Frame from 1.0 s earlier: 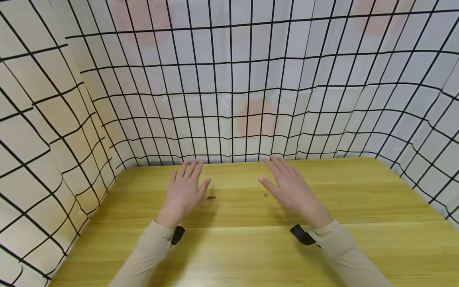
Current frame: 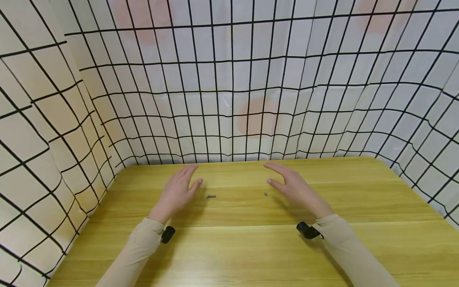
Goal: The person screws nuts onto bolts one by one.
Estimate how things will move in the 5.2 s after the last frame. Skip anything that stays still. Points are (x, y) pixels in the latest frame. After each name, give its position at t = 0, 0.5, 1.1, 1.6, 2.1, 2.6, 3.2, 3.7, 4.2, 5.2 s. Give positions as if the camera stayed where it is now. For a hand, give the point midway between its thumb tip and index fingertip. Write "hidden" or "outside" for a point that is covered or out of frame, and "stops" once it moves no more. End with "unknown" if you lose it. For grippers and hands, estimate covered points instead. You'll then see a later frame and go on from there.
small metal bolt: (211, 196) (211, 196) (211, 196) (211, 196) (211, 196) (211, 196) (211, 195) (212, 195) (213, 189) (216, 175)
left hand: (210, 171) (213, 181) (214, 189) (217, 195) (218, 196) (219, 196) (218, 195) (219, 195) (219, 189) (223, 177)
right hand: (274, 171) (272, 175) (272, 181) (271, 189) (271, 191) stops

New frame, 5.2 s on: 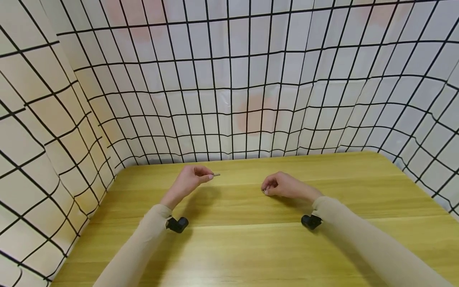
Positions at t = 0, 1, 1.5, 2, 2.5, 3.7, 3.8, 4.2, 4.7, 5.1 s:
small metal bolt: (216, 175) (216, 170) (217, 169) (217, 167) (218, 165) (220, 161) (221, 161) (222, 161) (225, 160) (227, 159)
small metal nut: (265, 191) (260, 181) (259, 171) (257, 163) (257, 162) (251, 157) (251, 157) (248, 157) (246, 157) (242, 158)
left hand: (223, 176) (223, 170) (223, 170) (223, 166) (225, 164) (227, 160) (227, 160) (228, 159) (231, 159) (234, 159)
right hand: (272, 190) (267, 180) (267, 172) (265, 164) (265, 162) (259, 158) (258, 158) (257, 158) (254, 158) (251, 158)

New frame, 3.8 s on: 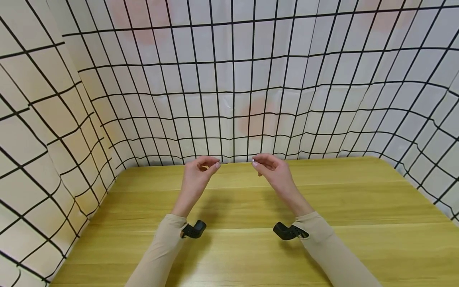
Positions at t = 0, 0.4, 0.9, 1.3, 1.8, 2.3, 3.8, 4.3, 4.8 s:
small metal bolt: (223, 163) (224, 163) (227, 163) (229, 162) (230, 162) (232, 163) stops
small metal nut: (252, 160) (250, 160) (248, 160) (244, 161) (242, 161) stops
left hand: (229, 162) (230, 162) (233, 161) (236, 161) (236, 162) (237, 162) (239, 163) stops
right hand: (260, 161) (259, 161) (256, 161) (253, 161) (250, 161) stops

